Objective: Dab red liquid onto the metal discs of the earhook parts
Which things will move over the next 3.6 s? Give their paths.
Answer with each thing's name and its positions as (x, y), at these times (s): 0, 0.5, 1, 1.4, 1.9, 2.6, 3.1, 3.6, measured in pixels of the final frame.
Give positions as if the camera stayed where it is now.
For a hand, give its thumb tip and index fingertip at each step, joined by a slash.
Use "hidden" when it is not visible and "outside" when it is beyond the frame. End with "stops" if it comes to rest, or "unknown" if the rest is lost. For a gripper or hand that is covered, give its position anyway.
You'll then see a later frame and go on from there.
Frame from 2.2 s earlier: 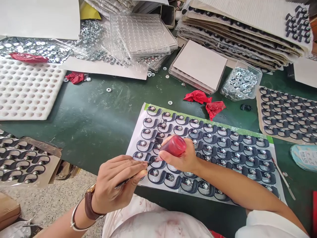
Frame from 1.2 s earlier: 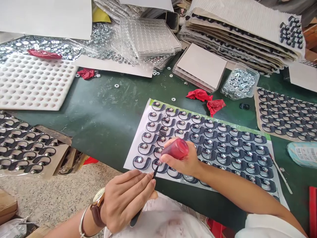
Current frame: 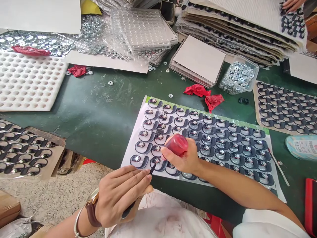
red squeeze bottle: (176, 145) (177, 144) (176, 146) (173, 148) (187, 90) (182, 82) stops
black tweezers: (140, 190) (137, 185) (134, 179) (130, 165) (113, 179) (145, 178) (149, 171) (149, 175)
crumpled red cloth: (197, 91) (197, 91) (197, 91) (197, 91) (198, 91) (198, 92) (168, 170) hidden
left hand: (145, 186)/(153, 180) (146, 178)/(153, 176) (145, 174)/(150, 173) (140, 162)/(145, 163) (122, 171)/(129, 169) (141, 172)/(151, 165) (150, 166)/(154, 158) (151, 168)/(155, 159)
right hand: (161, 150)/(168, 156) (163, 149)/(167, 150) (161, 152)/(166, 152) (158, 158)/(164, 156) (194, 74)/(183, 90) (202, 90)/(201, 88) (172, 169)/(171, 166) unknown

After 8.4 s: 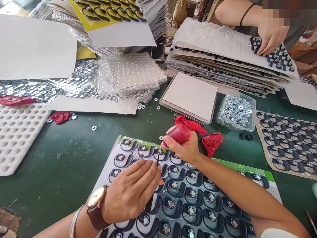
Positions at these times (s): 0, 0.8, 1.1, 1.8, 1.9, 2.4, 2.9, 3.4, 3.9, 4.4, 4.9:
red squeeze bottle: (175, 135) (177, 134) (177, 135) (176, 131) (180, 130) (175, 150) (175, 150) (176, 149) (177, 149) (173, 153) (178, 161)
black tweezers: (154, 184) (150, 177) (143, 177) (134, 168) (131, 186) (143, 204) (142, 205) (142, 204) (137, 191) (130, 169) (126, 232)
left hand: (158, 184)/(163, 171) (155, 177)/(162, 169) (150, 171)/(159, 167) (145, 163)/(152, 161) (144, 176)/(152, 172) (150, 201)/(156, 189) (150, 201)/(156, 189) (150, 200)/(156, 189) (144, 187)/(155, 182) (142, 168)/(147, 170) (138, 221)/(148, 210)

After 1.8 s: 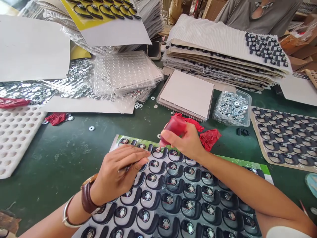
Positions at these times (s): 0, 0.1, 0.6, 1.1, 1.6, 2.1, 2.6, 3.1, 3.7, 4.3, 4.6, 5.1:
red squeeze bottle: (173, 128) (177, 127) (172, 147) (172, 147) (172, 146) (174, 147) (170, 151) (174, 161) (170, 164) (171, 160) (173, 161) (172, 164)
black tweezers: (131, 166) (129, 184) (142, 201) (141, 202) (140, 201) (135, 189) (128, 168) (125, 228) (133, 224) (133, 221) (131, 217) (125, 196)
left hand: (143, 161)/(149, 159) (142, 174)/(150, 169) (149, 198)/(154, 186) (149, 198)/(155, 186) (148, 197)/(154, 186) (142, 184)/(153, 179) (140, 166)/(145, 168) (137, 217)/(147, 207) (144, 218)/(150, 206) (143, 216)/(150, 205) (140, 210)/(150, 203) (138, 190)/(145, 191)
right hand: (161, 134)/(165, 139) (163, 132)/(167, 139) (158, 155)/(164, 153) (158, 153)/(164, 154) (158, 151)/(164, 152) (160, 151)/(165, 156) (155, 160)/(161, 157) (159, 169)/(164, 163) (155, 172)/(160, 166) (157, 167)/(162, 165) (159, 165)/(164, 171) (156, 171)/(161, 170)

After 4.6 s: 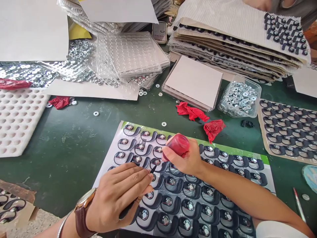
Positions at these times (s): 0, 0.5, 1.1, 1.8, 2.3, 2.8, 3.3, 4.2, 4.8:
red squeeze bottle: (177, 146) (176, 149) (176, 160) (171, 165) (173, 162) (175, 163) (171, 171) (169, 187) (172, 182)
black tweezers: (138, 192) (132, 174) (127, 223) (133, 227) (131, 226) (127, 216) (120, 190) outside outside
left hand: (146, 187)/(155, 181) (143, 170)/(150, 171) (139, 211)/(147, 201) (141, 220)/(148, 208) (141, 217)/(148, 208) (138, 207)/(147, 202) (135, 188)/(140, 190) outside outside
right hand: (163, 149)/(168, 156) (161, 154)/(165, 154) (161, 169)/(165, 165) (156, 173)/(161, 166) (157, 169)/(162, 165) (160, 168)/(164, 170) (154, 183)/(160, 173) (151, 198)/(158, 186) (156, 190)/(162, 183)

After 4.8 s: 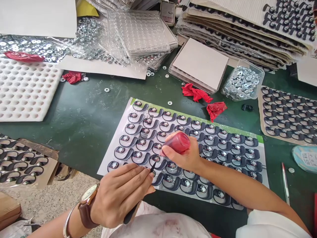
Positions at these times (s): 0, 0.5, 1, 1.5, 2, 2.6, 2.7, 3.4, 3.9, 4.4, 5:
red squeeze bottle: (177, 143) (177, 145) (175, 148) (178, 156) (171, 166) (172, 162) (173, 162) (174, 162) (173, 165) (183, 162) (211, 99)
black tweezers: (141, 192) (138, 188) (132, 162) (123, 213) (133, 221) (132, 219) (132, 219) (132, 216) (123, 201) (123, 193) (179, 130)
left hand: (150, 187)/(155, 180) (148, 183)/(156, 178) (144, 161)/(149, 163) (139, 198)/(148, 194) (144, 214)/(148, 204) (142, 213)/(147, 204) (141, 212)/(147, 203) (141, 210)/(147, 201) (137, 191)/(144, 193) (137, 187)/(143, 191) (184, 131)/(190, 126)
right hand: (162, 148)/(168, 146) (163, 149)/(167, 150) (160, 156)/(165, 152) (160, 169)/(166, 160) (155, 175)/(161, 165) (157, 169)/(163, 163) (157, 169)/(163, 164) (160, 167)/(163, 165) (158, 172)/(162, 167) (170, 175)/(172, 171) (202, 98)/(199, 102)

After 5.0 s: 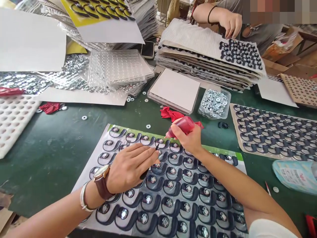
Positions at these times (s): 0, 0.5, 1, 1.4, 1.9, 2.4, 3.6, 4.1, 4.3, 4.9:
red squeeze bottle: (181, 127) (176, 128) (177, 127) (178, 127) (180, 126) (177, 129) (176, 139) (176, 138) (176, 137) (178, 136)
black tweezers: (150, 162) (157, 161) (158, 161) (157, 160) (147, 152) (144, 136) (149, 176) (149, 176) (148, 175) (147, 170)
left hand: (154, 163)/(161, 157) (162, 161)/(166, 155) (162, 162)/(166, 155) (162, 161)/(166, 154) (156, 149)/(161, 148) (154, 137)/(156, 138) (155, 176)/(160, 169) (154, 175)/(160, 168) (154, 174)/(160, 167) (152, 169)/(160, 164)
right hand: (172, 127)/(172, 129) (166, 131)/(168, 132) (168, 128)/(169, 129) (168, 127)/(169, 131) (171, 126)/(172, 135) (167, 131)/(168, 135) (165, 142)/(168, 139) (164, 140)/(166, 140) (165, 139)/(167, 140) (167, 137)/(169, 142)

